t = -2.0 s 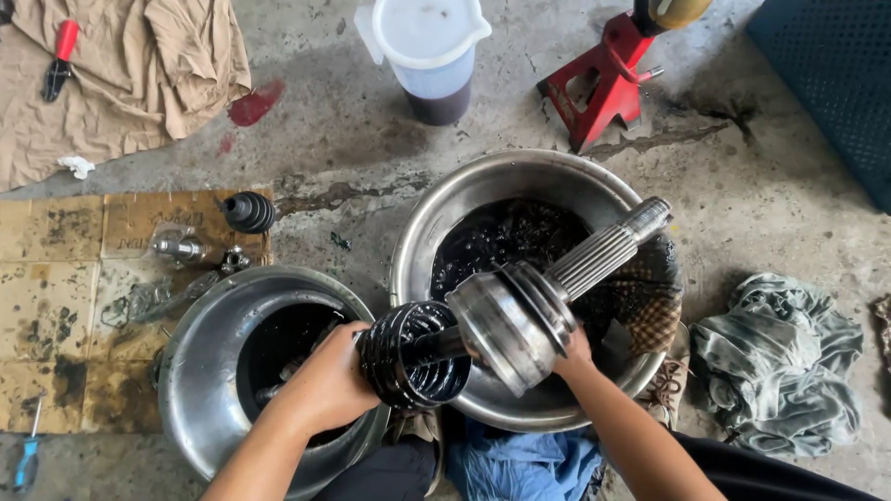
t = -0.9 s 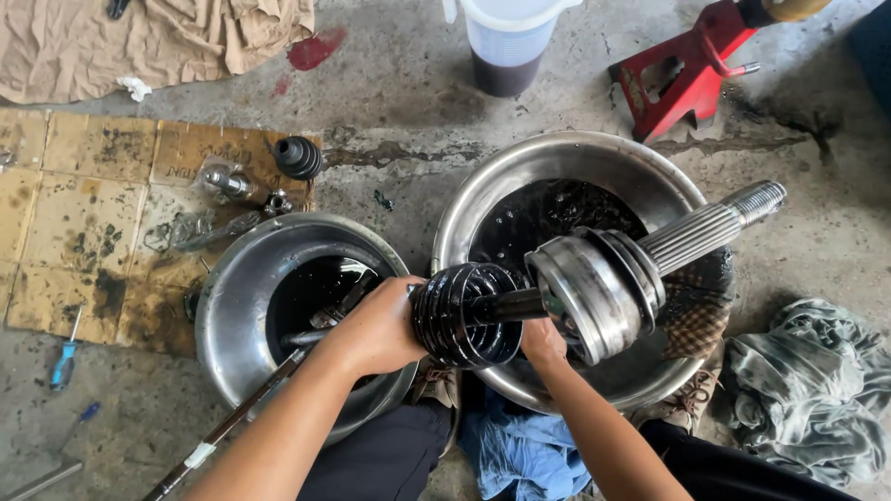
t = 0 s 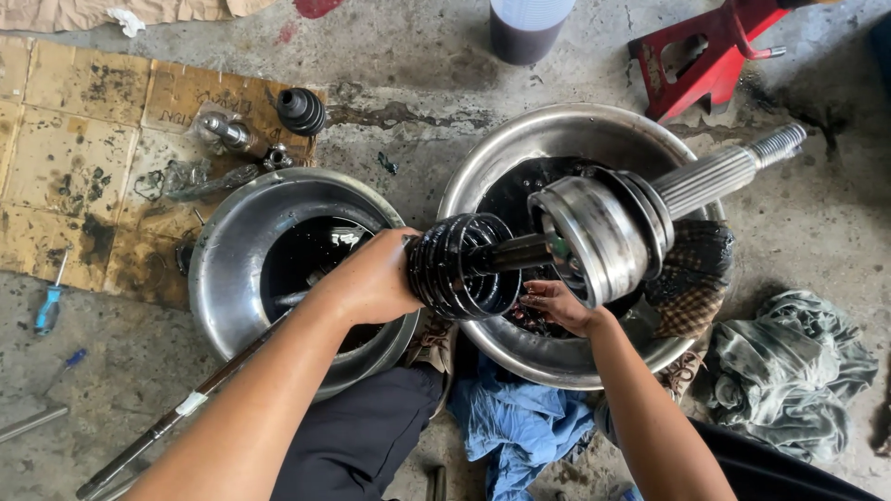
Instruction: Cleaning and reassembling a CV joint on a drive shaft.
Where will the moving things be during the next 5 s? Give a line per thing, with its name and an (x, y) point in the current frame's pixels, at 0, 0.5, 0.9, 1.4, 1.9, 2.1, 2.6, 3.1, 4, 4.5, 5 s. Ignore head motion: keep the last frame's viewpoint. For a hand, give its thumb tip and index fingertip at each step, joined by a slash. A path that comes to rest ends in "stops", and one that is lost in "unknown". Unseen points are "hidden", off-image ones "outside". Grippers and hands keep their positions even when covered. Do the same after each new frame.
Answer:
drive shaft with CV joint and black rubber boot: (557, 248) (548, 264) (551, 278) (544, 285) (535, 291) (543, 289) (536, 275) (550, 269) (583, 311) (576, 297) (566, 294)
left hand: (446, 295)/(441, 280) (450, 308)/(450, 293) (458, 315)/(463, 302) (467, 316)/(473, 304) (466, 315)/(478, 302) (466, 316)/(474, 301) (461, 306)/(465, 294) (486, 362)/(486, 286) (479, 363)/(501, 251) (484, 353)/(506, 242) (495, 353)/(525, 260)
right hand: (521, 297)/(511, 293) (538, 284)/(538, 268) (550, 292)/(552, 266) (529, 303)/(525, 289) (540, 296)/(541, 286) (549, 302)/(549, 294) (572, 291)/(577, 292) (619, 287)/(628, 281) (647, 360)/(648, 362) (632, 354)/(631, 370) (616, 385)/(604, 369)

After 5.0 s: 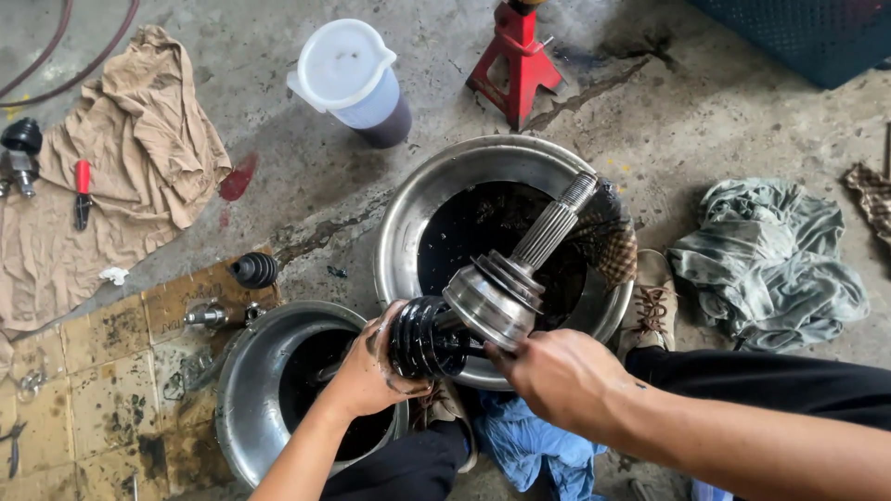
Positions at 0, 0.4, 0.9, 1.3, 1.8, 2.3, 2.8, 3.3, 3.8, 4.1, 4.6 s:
drive shaft with CV joint and black rubber boot: (466, 313) (478, 325) (478, 319) (478, 313) (492, 319) (470, 303) (472, 307) (476, 293) (481, 296) (485, 303) (468, 313)
small dark cleaning brush: (476, 352) (474, 383) (444, 369) (446, 351) (467, 374) (531, 354) hidden hidden hidden hidden hidden
left hand: (432, 389)/(420, 304) (445, 401)/(427, 308) (456, 381)/(439, 317) (462, 376)/(436, 313) (468, 385)/(445, 313) (432, 374)/(422, 305) (426, 377)/(399, 303) (430, 368)/(388, 293) (434, 373)/(403, 299) (436, 375)/(393, 294) (417, 386)/(405, 303)
right hand: (535, 367)/(528, 357) (489, 401)/(485, 401) (453, 384)/(446, 395) (459, 354)/(438, 368) (480, 377)/(461, 393) (570, 374)/(551, 379) (587, 278)/(590, 282) (561, 321)/(563, 323) (544, 334)/(542, 319) (520, 303)/(514, 283) (535, 306)/(544, 306)

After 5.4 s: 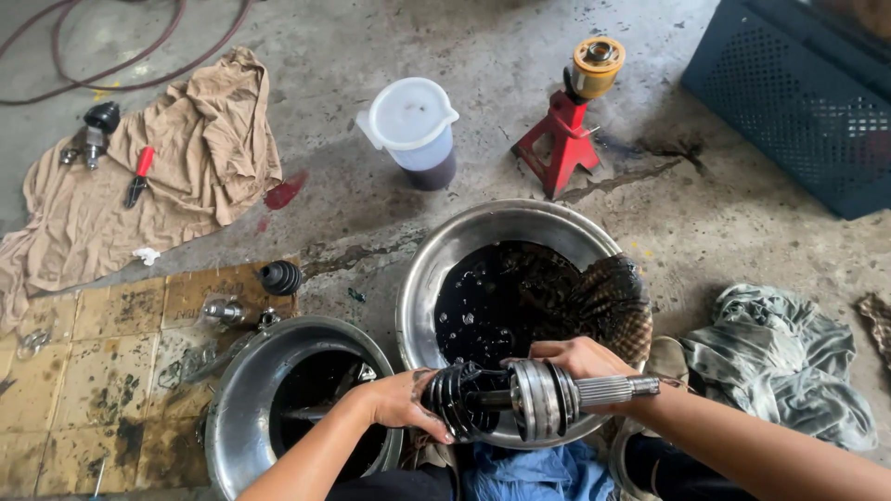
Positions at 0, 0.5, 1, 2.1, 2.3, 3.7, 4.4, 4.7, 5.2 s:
drive shaft with CV joint and black rubber boot: (514, 398) (511, 396) (513, 391) (519, 353) (524, 355) (528, 375) (522, 350) (519, 351) (479, 314)
small dark cleaning brush: hidden hidden hidden hidden hidden (504, 425) (505, 391) (506, 389) (528, 373)
left hand: (440, 439)/(464, 392) (440, 445)/(462, 397) (436, 442)/(459, 367) (464, 415)/(470, 345) (465, 416)/(471, 345) (475, 429)/(489, 366) (494, 404)/(486, 341) (484, 405)/(476, 339) (442, 375)/(421, 311)
right hand: (542, 388)/(527, 373) (531, 391)/(509, 366) (553, 420)/(563, 422) (521, 398)/(526, 411) (531, 415)/(530, 414) (517, 434)/(499, 433) (516, 397)/(503, 422) (525, 398)/(512, 420) (549, 387)/(547, 397)

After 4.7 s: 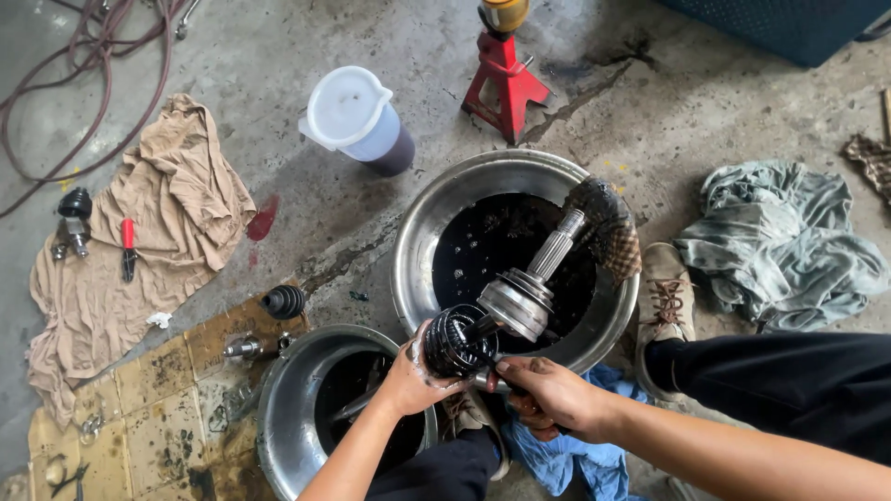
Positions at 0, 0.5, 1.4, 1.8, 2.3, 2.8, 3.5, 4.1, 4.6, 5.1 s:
drive shaft with CV joint and black rubber boot: (494, 320) (448, 295) (482, 350) (485, 337) (483, 343) (484, 342) (488, 332) (491, 340) (494, 337) (483, 337)
small dark cleaning brush: (484, 362) (517, 337) (532, 348) (540, 354) (511, 372) (481, 390) (494, 366) (496, 362) (498, 360) (463, 307)
left hand: (473, 381)/(450, 320) (427, 363)/(392, 307) (419, 414)/(431, 349) (422, 410)/(426, 344) (422, 416)/(433, 368) (426, 415)/(437, 376) (435, 403)/(447, 363) (436, 404)/(449, 368) (435, 402)/(447, 368) (424, 405)/(438, 359)
right hand: (504, 365)/(496, 389) (539, 345)/(541, 355) (521, 322)/(523, 316) (538, 358)/(546, 353) (503, 376)/(519, 377) (501, 394)/(510, 394) (505, 375)/(520, 380) (518, 364)/(536, 370) (519, 371)/(535, 371) (474, 353)/(472, 359)

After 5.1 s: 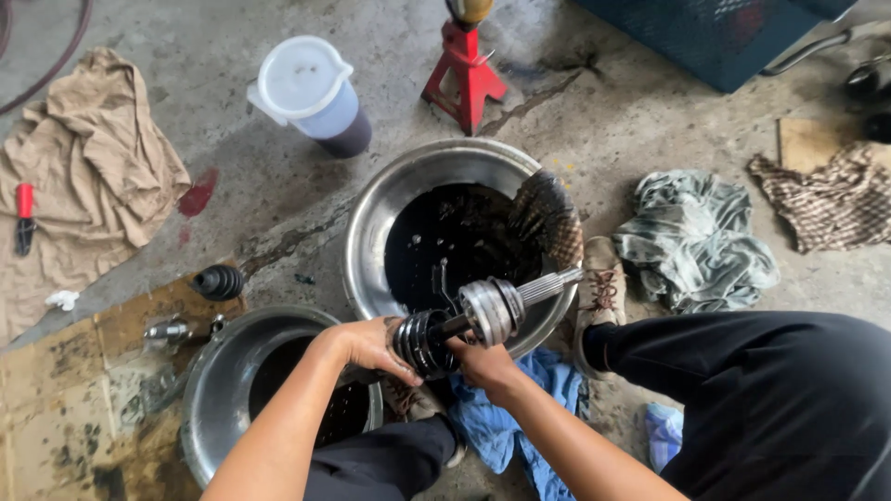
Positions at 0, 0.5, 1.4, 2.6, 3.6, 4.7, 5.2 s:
drive shaft with CV joint and black rubber boot: (468, 320) (465, 339) (462, 330) (449, 321) (450, 321) (464, 326) (464, 324)
small dark cleaning brush: (445, 292) (424, 303) hidden (462, 359) (466, 351) (458, 361) (458, 367)
left hand: (409, 385)/(421, 342) (393, 415)/(413, 362) (399, 401)/(414, 368) (401, 384)/(416, 348) (402, 384)/(418, 350) (400, 393)/(430, 341) (407, 394)/(433, 338)
right hand: (455, 337)/(453, 343) (436, 356)/(430, 357) (488, 359)/(495, 352) (476, 366)/(474, 359) (487, 359)/(488, 359) (478, 377)/(481, 382) (458, 373)/(462, 382)

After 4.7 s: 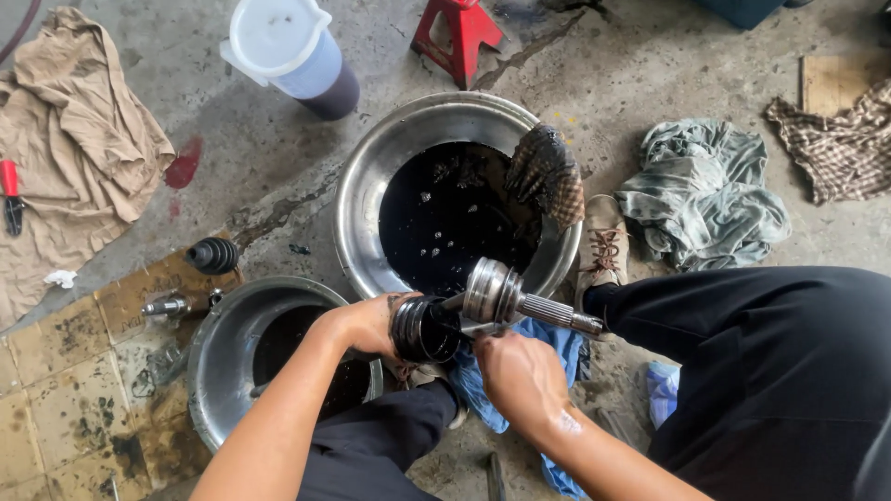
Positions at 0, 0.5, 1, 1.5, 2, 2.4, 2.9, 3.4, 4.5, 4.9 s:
drive shaft with CV joint and black rubber boot: (469, 299) (469, 297) (480, 302) (484, 298) (478, 304) (477, 303) (482, 308) (484, 315) (494, 302) (485, 293)
small dark cleaning brush: (464, 337) (463, 344) (463, 353) hidden hidden hidden hidden (441, 362) (470, 353) (456, 341)
right hand: (485, 352)/(489, 356) (463, 351)/(469, 359) (492, 366)/(460, 320) (501, 362)/(480, 340) (494, 374)/(470, 337) (497, 367)/(478, 338) (475, 366)/(456, 344) (452, 373)/(440, 366) (485, 376)/(472, 361) (486, 364)/(469, 338)

